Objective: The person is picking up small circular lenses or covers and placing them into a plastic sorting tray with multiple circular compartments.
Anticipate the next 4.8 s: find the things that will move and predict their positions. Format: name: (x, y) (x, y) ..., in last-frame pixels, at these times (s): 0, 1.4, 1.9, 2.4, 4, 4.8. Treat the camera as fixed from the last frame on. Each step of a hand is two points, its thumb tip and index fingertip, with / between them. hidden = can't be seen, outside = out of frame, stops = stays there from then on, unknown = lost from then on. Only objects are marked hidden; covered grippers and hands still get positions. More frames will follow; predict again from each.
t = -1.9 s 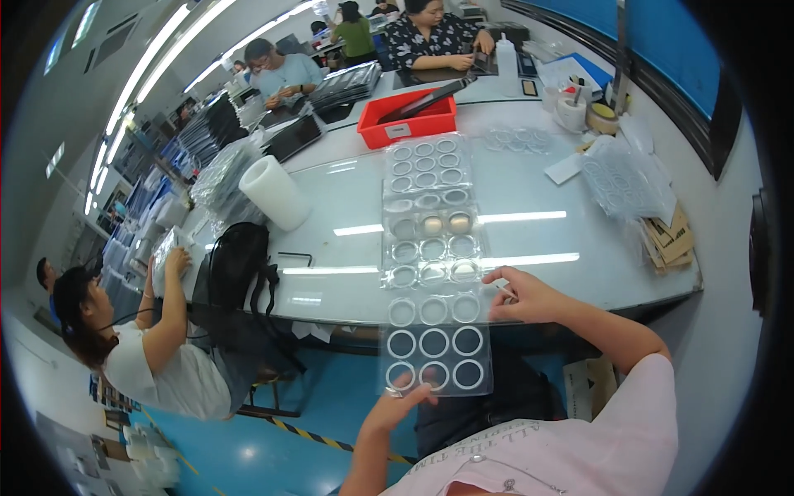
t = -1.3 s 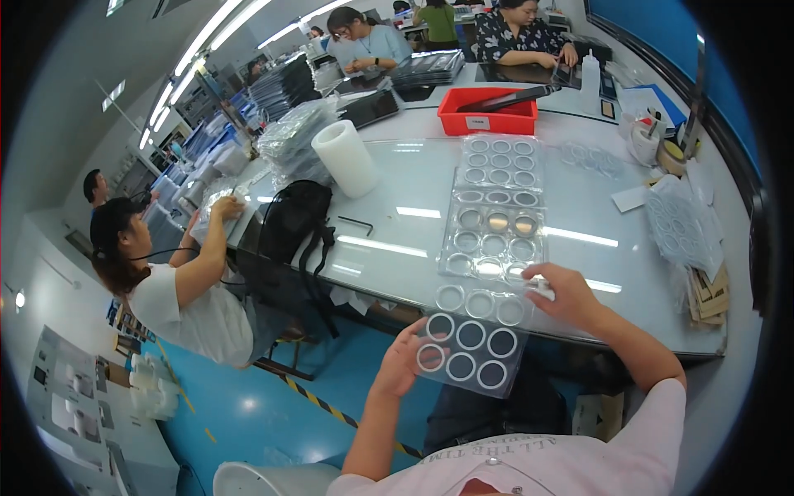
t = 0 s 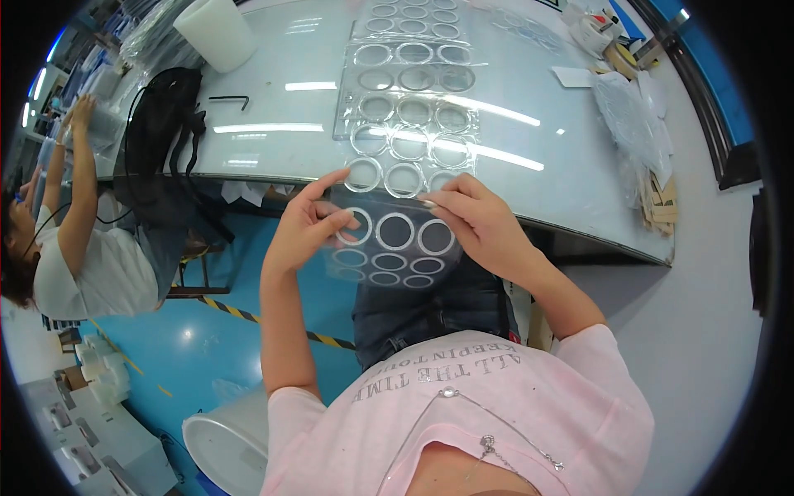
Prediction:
long clear plastic strip of rings: (408, 143) (415, 130) (411, 111) (418, 106) (399, 135) (393, 120)
small metal blade: (428, 203) hidden hidden (593, 203) hidden hidden
clear plastic ring sheet: (391, 254) (395, 257) (409, 254) (544, 163) (631, 123) (631, 123)
clear plastic ring sheet: hidden hidden hidden hidden (396, 250) (369, 259)
left hand: (351, 217)/(346, 175) (354, 224)/(353, 177) (342, 216)/(344, 179) (374, 163)/(377, 154) (329, 182)/(323, 152) (333, 222)/(332, 177)
right hand: (438, 213)/(429, 198) (475, 234)/(463, 223) (482, 261)/(477, 223) (584, 186)/(581, 178) (459, 263)/(457, 249) (381, 212)/(366, 199)

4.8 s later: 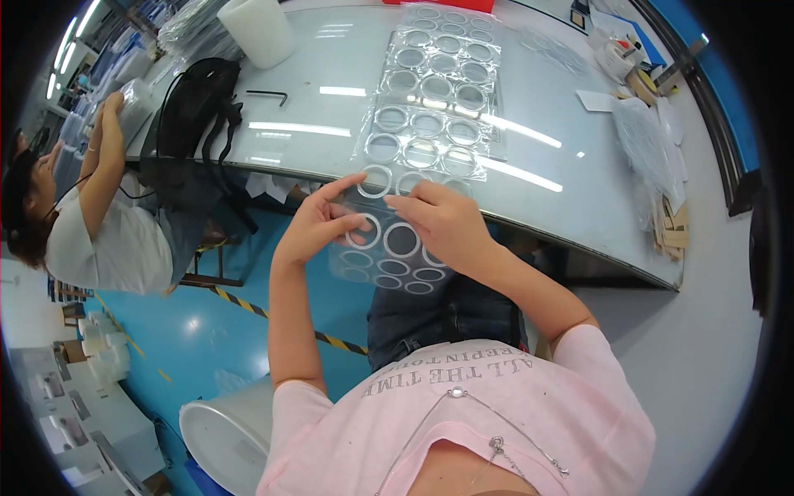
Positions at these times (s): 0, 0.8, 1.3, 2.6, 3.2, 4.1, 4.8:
long clear plastic strip of rings: (426, 130) (427, 128) (435, 120) (432, 110) (440, 140) (443, 149) (440, 133)
small metal blade: hidden hidden hidden (568, 186) (502, 214) (492, 244) hidden
clear plastic ring sheet: (395, 258) (396, 262) (427, 258) (650, 150) stops
clear plastic ring sheet: hidden hidden hidden hidden (449, 207) (436, 236) (415, 239)
left hand: (360, 222)/(362, 179) (363, 223)/(364, 180) (369, 221)/(364, 183) (403, 206)/(418, 217) (405, 266)/(413, 238) (384, 219)/(369, 169) (376, 217)/(373, 175)
right hand: (408, 216)/(395, 203) (410, 225)/(397, 214) (505, 266)/(508, 243) (555, 187)/(549, 180) (480, 229)/(482, 234) (473, 253)/(494, 262) (426, 213)/(417, 199)

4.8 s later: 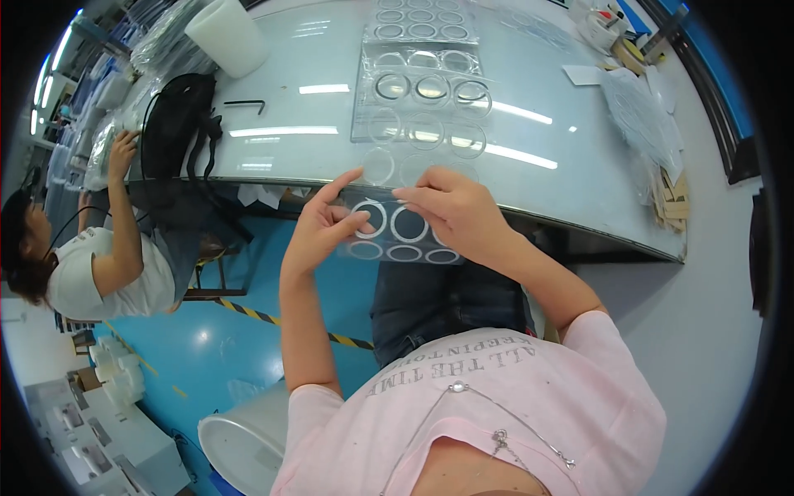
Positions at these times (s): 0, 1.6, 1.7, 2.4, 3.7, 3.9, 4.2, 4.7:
long clear plastic strip of rings: (422, 124) (422, 135) (423, 135) (429, 124) (425, 137) (432, 150) (423, 140) (423, 135)
small metal blade: hidden hidden hidden (553, 206) (514, 165) (524, 190) (505, 214) (464, 182)
clear plastic ring sheet: (404, 238) (408, 245) (408, 245) (454, 243) (640, 118) stops
clear plastic ring sheet: hidden hidden hidden hidden (425, 197) (434, 231) (420, 256) (412, 249)
left hand: (365, 217)/(358, 174) (364, 226)/(354, 175) (364, 225)/(354, 175) (387, 220)/(365, 163) (415, 280)/(432, 263) (356, 276)/(371, 209) (368, 200)/(354, 160) (370, 216)/(363, 177)
right hand: (415, 208)/(404, 195) (478, 219)/(467, 208) (478, 219)/(468, 208) (532, 219)/(526, 199) (491, 183)/(480, 171) (500, 213)/(488, 203) (485, 233)/(482, 236) (464, 203)/(462, 195)

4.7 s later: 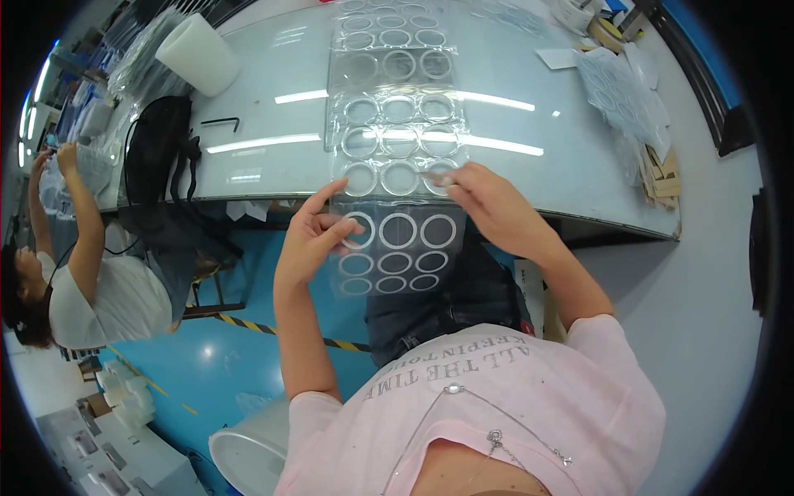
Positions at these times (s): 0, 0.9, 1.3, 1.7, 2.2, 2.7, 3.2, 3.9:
long clear plastic strip of rings: (398, 136) (401, 125) (405, 118) (387, 112) (392, 97) (408, 135) (411, 146) (407, 121)
small metal blade: (443, 181) hidden hidden hidden (550, 138) (495, 167) (483, 249) hidden
clear plastic ring sheet: (395, 254) (396, 259) (419, 253) (607, 83) (623, 97) stops
clear plastic ring sheet: hidden hidden hidden hidden (394, 145) (409, 207) (400, 278) (396, 262)
left hand: (352, 224)/(342, 184) (355, 224)/(342, 180) (357, 228)/(341, 174) (380, 227)/(382, 210) (384, 196)/(407, 209) (359, 279)/(380, 238) (358, 220)/(348, 179) (360, 223)/(349, 179)
right hand: (444, 203)/(442, 195) (426, 215)/(408, 204) (504, 241)/(499, 210) (649, 93)/(639, 95) (540, 140)/(541, 136) (465, 188)/(452, 173) (464, 267)/(471, 258) (371, 213)/(355, 202)

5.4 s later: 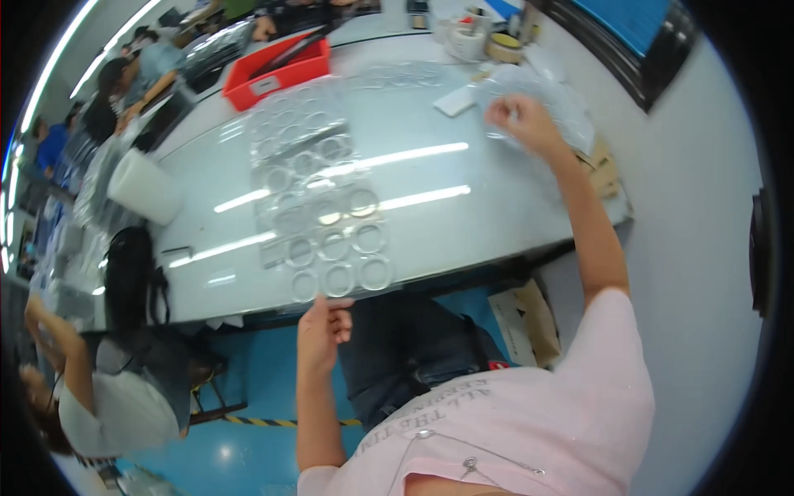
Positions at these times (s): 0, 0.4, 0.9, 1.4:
long clear plastic strip of rings: (323, 211) (327, 237) (327, 264) (319, 252)
small metal blade: hidden (418, 238) (426, 303) (336, 301)
left hand: (325, 295)/(351, 303) (350, 348)/(374, 356) (290, 309)/(278, 276) (299, 322)/(285, 287)
right hand: (496, 122)/(504, 119) (404, 258)/(400, 255) (410, 336)/(414, 329) (349, 302)/(336, 292)

